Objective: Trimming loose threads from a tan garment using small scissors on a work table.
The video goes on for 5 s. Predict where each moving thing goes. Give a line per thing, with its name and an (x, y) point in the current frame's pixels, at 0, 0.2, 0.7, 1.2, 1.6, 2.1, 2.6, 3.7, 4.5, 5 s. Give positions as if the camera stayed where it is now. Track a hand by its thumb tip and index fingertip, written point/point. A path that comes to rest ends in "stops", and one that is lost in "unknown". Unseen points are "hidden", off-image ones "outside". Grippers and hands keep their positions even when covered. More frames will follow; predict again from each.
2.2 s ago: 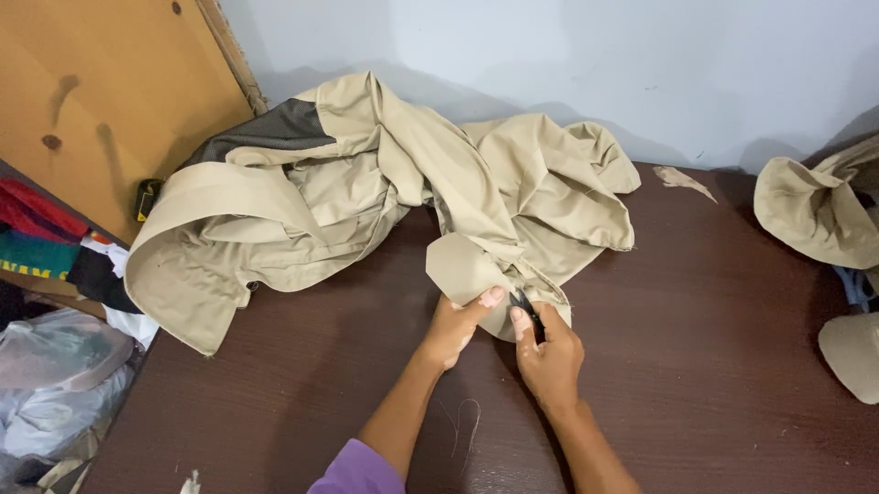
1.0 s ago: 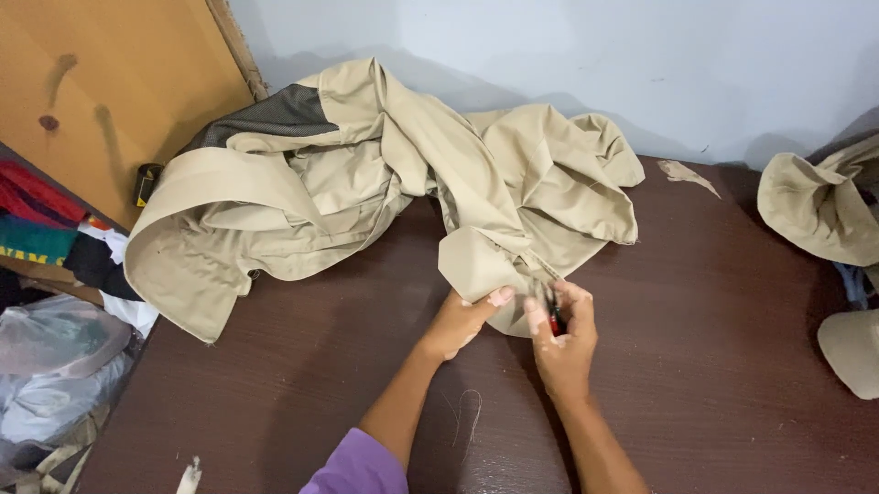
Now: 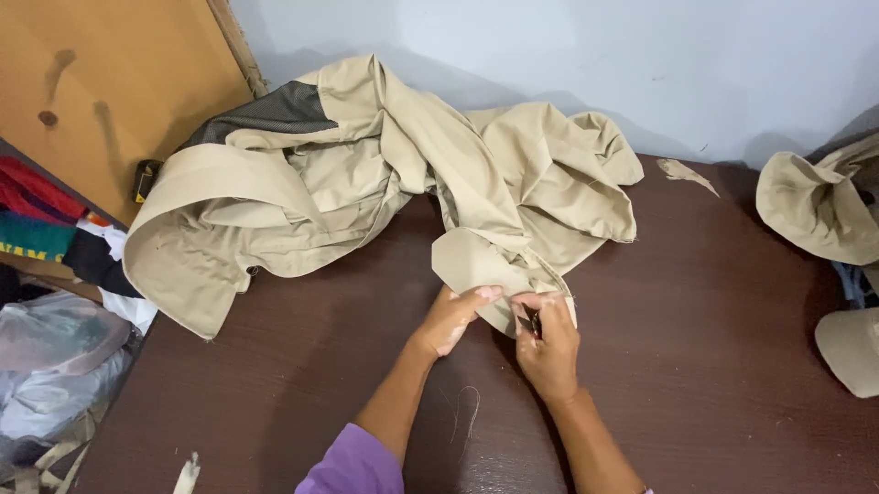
small black and red thread scissors: (534, 321) (557, 318) (562, 311) (552, 319) (535, 328) (553, 318) (562, 295) (560, 308) (541, 306) (529, 297)
left hand: (499, 294)/(495, 274) (493, 289)/(488, 272) (502, 297)/(499, 277) (502, 289)/(494, 265) (502, 298)/(493, 269) (507, 313)/(504, 280) (467, 272)/(468, 264) (520, 294)/(502, 270) (497, 276)/(483, 256) (504, 287)/(492, 264)
right hand: (519, 305)/(516, 303) (542, 300)/(538, 303) (551, 291)/(548, 301) (527, 296)/(529, 296) (514, 322)/(513, 322) (538, 295)/(539, 297) (535, 297)/(533, 304) (524, 294)/(535, 272) (520, 303)/(525, 297) (519, 299)/(532, 293)

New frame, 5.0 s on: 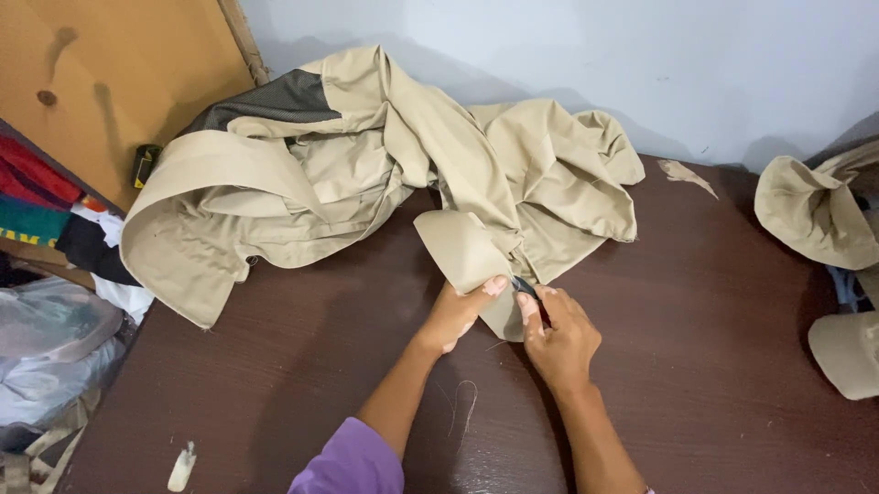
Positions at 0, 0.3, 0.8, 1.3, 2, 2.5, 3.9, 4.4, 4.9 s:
small black and red thread scissors: (530, 294) (529, 294) (525, 321) (556, 309) (548, 305) (544, 318) (532, 270) (522, 276) (529, 270)
left hand: (506, 283)/(494, 260) (506, 285)/(492, 259) (502, 281)/(489, 259) (526, 297)/(516, 264) (520, 300)/(513, 270) (509, 287)/(500, 265) (480, 261)/(485, 255) (484, 270)/(486, 259) (489, 269)/(491, 254)
right hand: (520, 296)/(534, 290) (523, 295)/(532, 291) (514, 312)/(513, 310) (532, 288)/(541, 278) (537, 290)/(537, 291) (525, 297)/(527, 295) (519, 276)/(524, 258) (513, 280)/(516, 264) (512, 278)/(520, 269)

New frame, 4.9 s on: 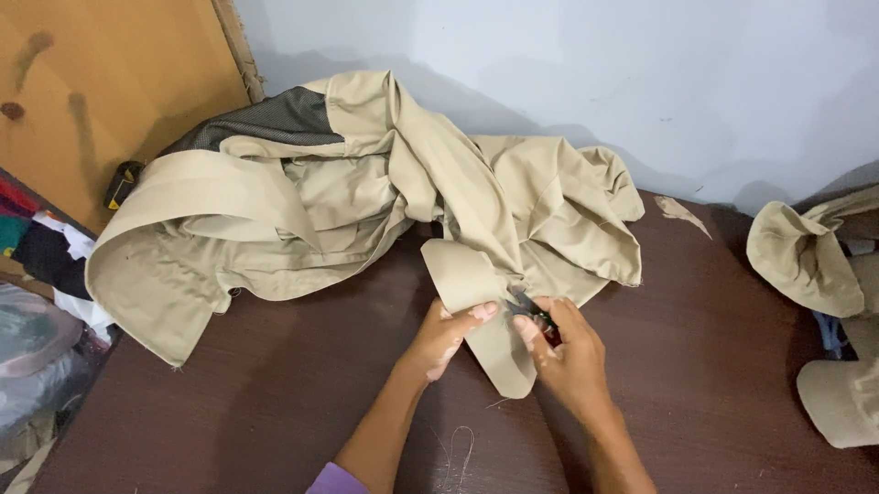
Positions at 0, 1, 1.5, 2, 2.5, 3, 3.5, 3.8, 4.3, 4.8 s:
small black and red thread scissors: (536, 316) (580, 359) (590, 325) (585, 318) (602, 327) (552, 322) (574, 321) (571, 315) (577, 305) (598, 317)
left hand: (493, 310)/(495, 292) (565, 310)/(565, 298) (552, 289)/(544, 273) (551, 289)/(548, 273) (568, 307)/(567, 286) (543, 279)/(541, 270) (541, 272)/(532, 254) (540, 272)/(537, 256) (546, 277)/(543, 262) (560, 294)/(561, 280)
right hand: (518, 323)/(526, 313) (586, 360)/(578, 339) (585, 325)/(603, 303) (586, 326)/(593, 306) (604, 323)/(600, 308) (556, 326)/(545, 318) (567, 316)/(577, 306) (564, 315)/(572, 309) (574, 308)/(577, 302) (589, 301)/(592, 294)

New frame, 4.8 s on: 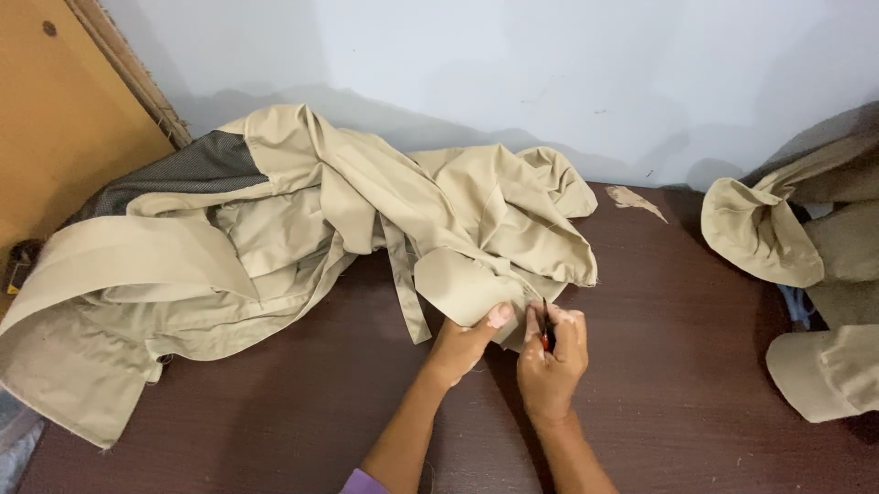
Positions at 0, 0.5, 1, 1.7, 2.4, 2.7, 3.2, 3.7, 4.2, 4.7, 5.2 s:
small black and red thread scissors: (547, 329) (497, 350) (534, 315) (532, 315) (564, 321) (508, 411) (503, 373) (487, 408) (543, 348) (547, 344) (554, 340)
left hand: (507, 309)/(510, 293) (488, 293)/(492, 284) (485, 291)/(488, 277) (492, 296)/(495, 280) (497, 295)/(502, 291) (491, 291)/(499, 288) (483, 287)/(487, 275) (479, 285)/(484, 275) (509, 314)/(512, 301) (482, 296)/(479, 286) (480, 325)/(479, 317)
right hand: (536, 313)/(537, 306) (481, 344)/(480, 344) (522, 319)/(533, 324) (521, 318)/(536, 328) (545, 311)/(544, 319) (493, 390)/(507, 405) (502, 377)/(499, 347) (475, 384)/(473, 391) (535, 343)/(534, 343) (521, 338)/(520, 328) (538, 328)/(531, 327)

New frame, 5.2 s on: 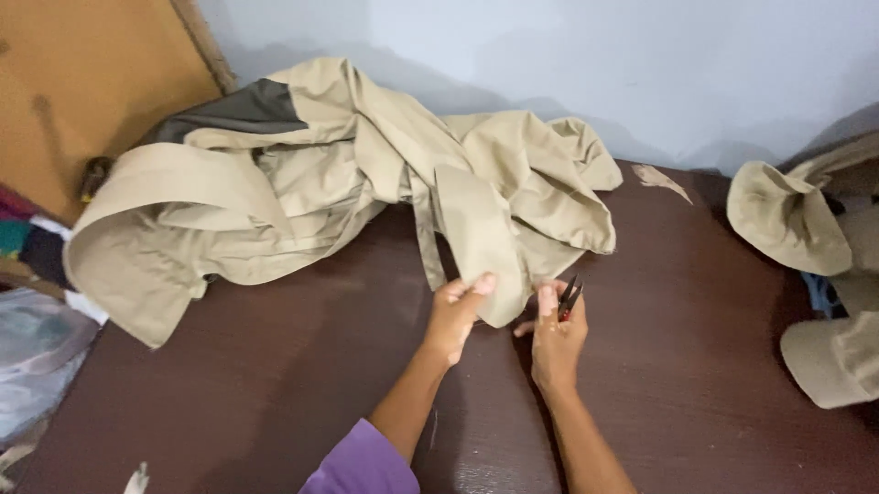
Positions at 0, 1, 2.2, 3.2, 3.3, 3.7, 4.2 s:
small black and red thread scissors: (567, 299) (527, 307) (518, 303) (521, 299) (522, 299) (543, 314) (550, 304)
left hand: (497, 280)/(497, 274) (482, 262)/(487, 253) (483, 264)/(489, 263) (493, 269)/(487, 288) (493, 270)/(482, 295) (504, 281)/(508, 271) (512, 295)/(516, 294)
right hand: (552, 286)/(546, 286) (520, 307)/(513, 300) (511, 304)/(522, 297) (518, 303)/(525, 298) (518, 304)/(525, 300) (518, 303)/(532, 289) (533, 299)/(529, 301)

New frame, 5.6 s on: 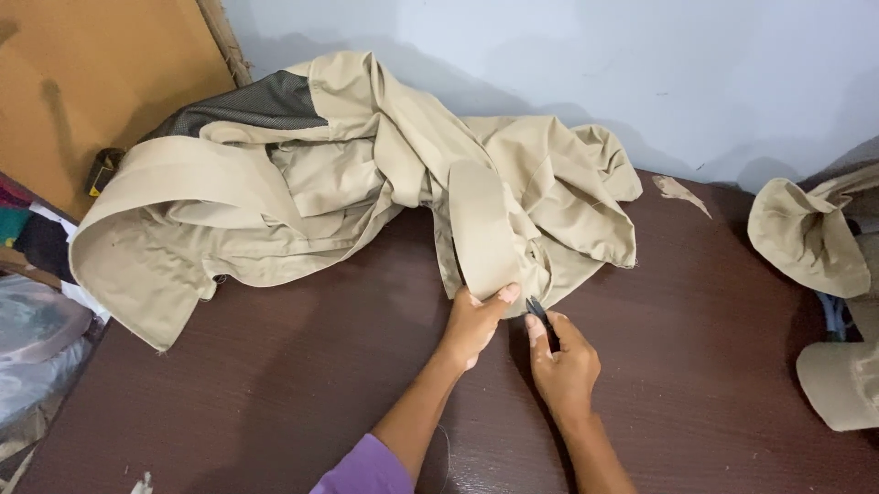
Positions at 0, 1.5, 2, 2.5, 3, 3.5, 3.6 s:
small black and red thread scissors: (541, 318) (561, 340) (537, 328) (559, 339) (558, 326) (520, 350) (548, 335)
left hand: (516, 288)/(518, 279) (522, 294)/(520, 285) (521, 299)/(534, 295) (510, 285)/(517, 278) (519, 287)/(520, 283) (498, 274)/(500, 267) (494, 271)/(483, 266)
right hand: (534, 321)/(536, 323) (542, 324)/(539, 324) (529, 335)/(530, 330) (534, 323)/(545, 315) (546, 312)/(539, 312) (503, 345)/(505, 331) (520, 334)/(535, 313)

